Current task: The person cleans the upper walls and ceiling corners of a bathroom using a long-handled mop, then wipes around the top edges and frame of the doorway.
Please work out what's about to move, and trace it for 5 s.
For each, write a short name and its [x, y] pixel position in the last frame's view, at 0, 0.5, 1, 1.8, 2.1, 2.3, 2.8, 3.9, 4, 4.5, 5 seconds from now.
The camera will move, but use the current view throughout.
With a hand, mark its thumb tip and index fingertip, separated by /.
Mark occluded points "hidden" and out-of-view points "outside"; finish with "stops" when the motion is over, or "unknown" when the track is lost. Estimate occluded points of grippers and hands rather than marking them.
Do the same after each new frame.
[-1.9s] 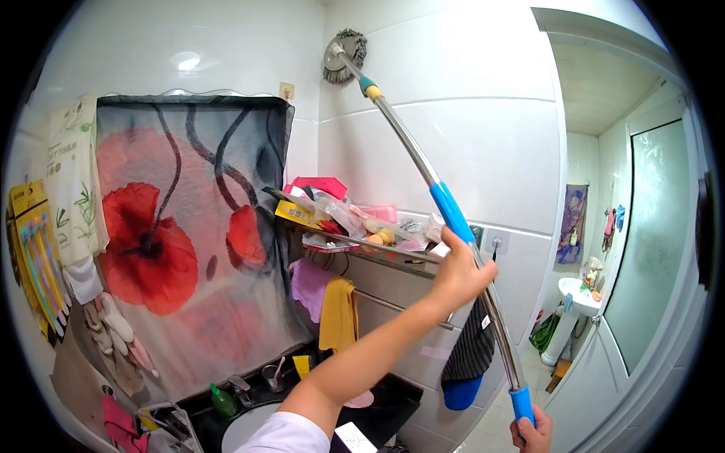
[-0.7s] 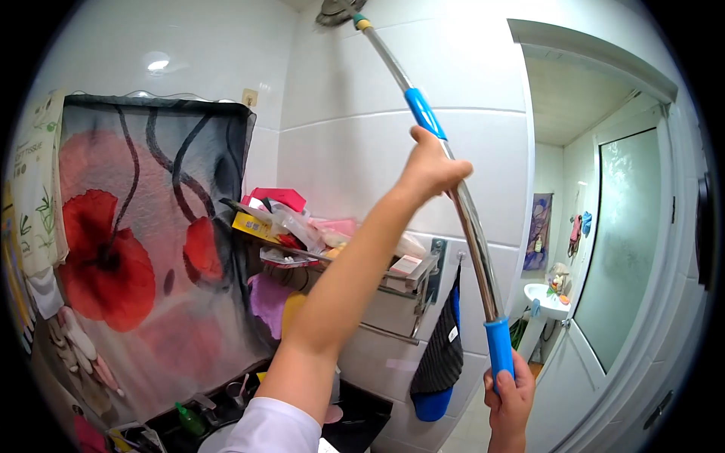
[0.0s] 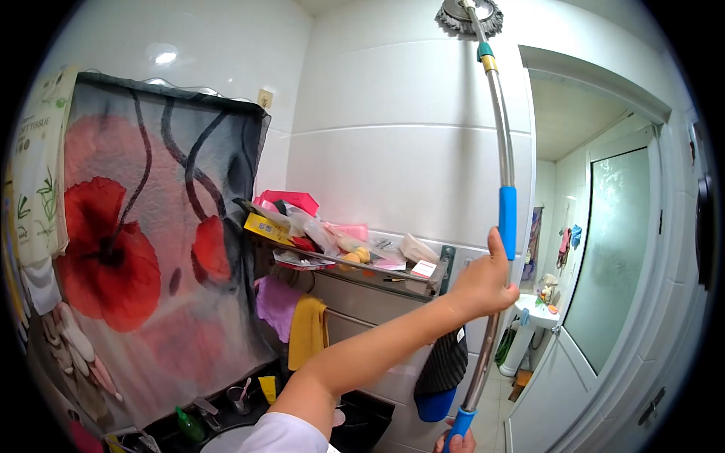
long-handled mop with blue grips and grey head: [507, 204] [403, 140] [467, 151] [613, 208] [515, 159] [506, 170] [530, 168] [508, 222] [483, 166] [433, 232] [432, 273]
left hand: [511, 285]/[485, 230] [431, 196]/[395, 168] [487, 206]/[448, 182] [611, 276]/[589, 230] [528, 217]/[497, 189] [523, 235]/[494, 206] [544, 237]/[516, 209] [526, 293]/[498, 258] [502, 222]/[470, 196] [461, 287]/[433, 267] [470, 333]/[439, 311]
right hand: [454, 433]/[448, 430] [446, 377]/[438, 365] [518, 395]/[507, 388] [539, 446]/[524, 441] [520, 412]/[502, 410] [513, 425]/[492, 424] [525, 433]/[506, 444] [498, 448]/[484, 448] [510, 400]/[492, 402] [485, 434]/[474, 435] outside

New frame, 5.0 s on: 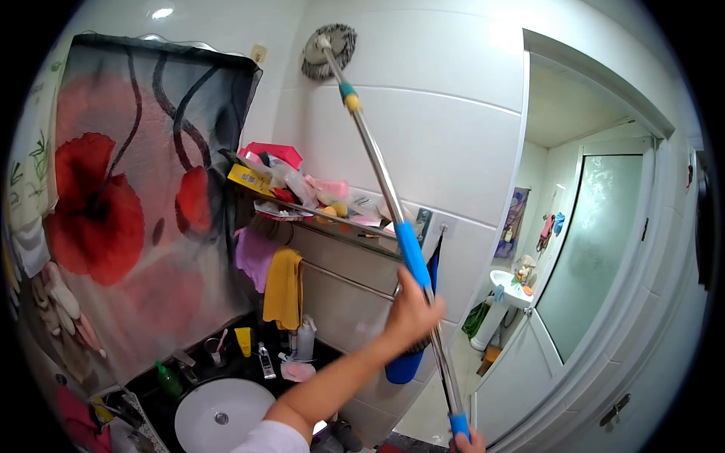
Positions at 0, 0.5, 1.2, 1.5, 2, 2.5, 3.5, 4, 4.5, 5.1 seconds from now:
long-handled mop with blue grips and grey head: [406, 233] [358, 195] [360, 225] [351, 215] [350, 237] [368, 285] [431, 217] [468, 173] [407, 180] [567, 189]
left hand: [437, 296]/[408, 270] [385, 244]/[359, 222] [383, 280]/[360, 266] [370, 269]/[347, 254] [374, 290]/[351, 275] [400, 341]/[374, 325] unknown
right hand: [456, 436]/[453, 432] [410, 404]/[405, 399] [415, 421]/[406, 416] [406, 415]/[391, 415] [400, 425]/[397, 422] outside/[430, 451] unknown

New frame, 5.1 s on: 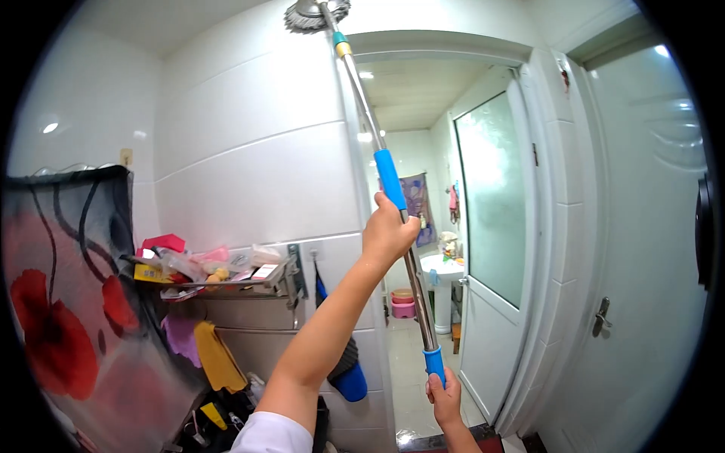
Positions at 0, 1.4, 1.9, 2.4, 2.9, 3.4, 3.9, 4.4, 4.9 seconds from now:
long-handled mop with blue grips and grey head: [387, 171] [430, 164] [562, 173] [457, 222] [392, 227] [491, 164] [367, 165] [314, 189] [345, 227]
left hand: [410, 216]/[384, 202] [458, 207]/[432, 196] [561, 212]/[540, 190] [477, 282]/[454, 261] [428, 274]/[403, 258] [496, 214]/[469, 189] [388, 212]/[349, 166] [343, 229]/[296, 195] unknown
right hand: [433, 374]/[429, 376] [489, 367]/[483, 375] [534, 352]/[519, 361] [458, 412]/[453, 416] [459, 406]/[461, 407] [473, 373]/[460, 381] [406, 372]/[406, 382] [405, 380]/[407, 385] unknown

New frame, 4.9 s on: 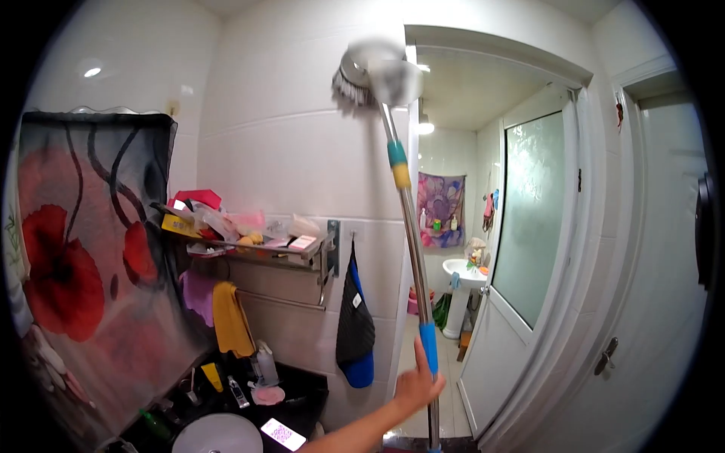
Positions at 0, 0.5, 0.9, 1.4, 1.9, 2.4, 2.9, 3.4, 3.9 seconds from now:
long-handled mop with blue grips and grey head: [396, 213] [414, 251] [389, 290] [356, 228] [415, 193] [553, 188] [608, 184] [607, 195] [623, 192]

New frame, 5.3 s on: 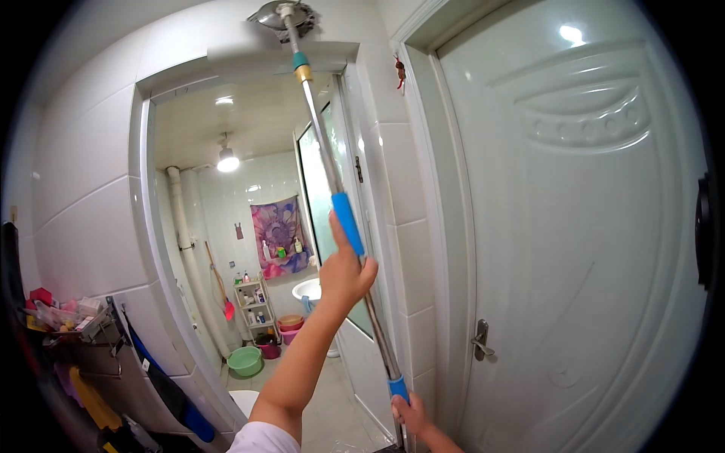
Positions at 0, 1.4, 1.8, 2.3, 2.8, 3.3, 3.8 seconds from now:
long-handled mop with blue grips and grey head: [343, 211] [320, 199] [385, 256] [399, 360] [384, 439] outside outside
left hand: [365, 260]/[324, 216] [345, 250]/[296, 208] [373, 197]/[378, 187] [378, 310]/[385, 319] [355, 384]/[363, 388] [359, 425]/[363, 431] [359, 429]/[363, 437]
right hand: [394, 396]/[393, 404] [390, 394]/[396, 403] [422, 452]/outside outside outside outside outside

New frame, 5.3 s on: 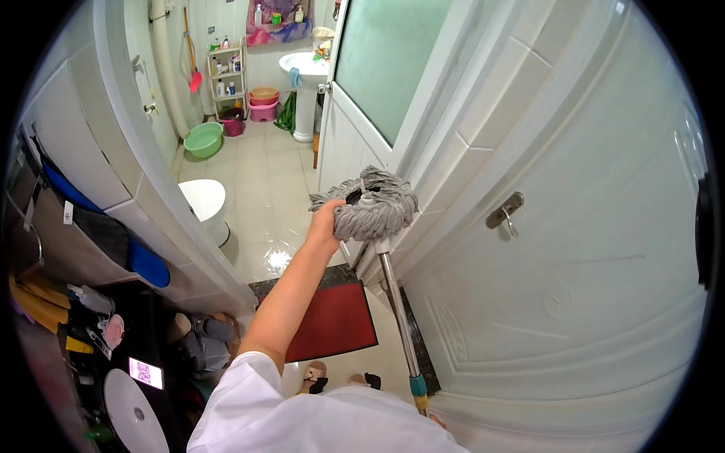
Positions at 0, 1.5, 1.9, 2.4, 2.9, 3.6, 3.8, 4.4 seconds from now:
long-handled mop with blue grips and grey head: [399, 311] [412, 286] [482, 251] [615, 241] [673, 234] [685, 199] [695, 195] [685, 178]
left hand: [341, 199]/[346, 204] [435, 169]/[469, 155] [521, 279]/[545, 247] [634, 261]/[630, 254] unknown
right hand: [416, 420]/[427, 426] [417, 403]/[429, 415] [441, 372]/[446, 387] [485, 376]/[497, 365] [449, 399]/[448, 403] [480, 364]/[481, 346] [453, 394]/[442, 369] [502, 376]/[510, 360]

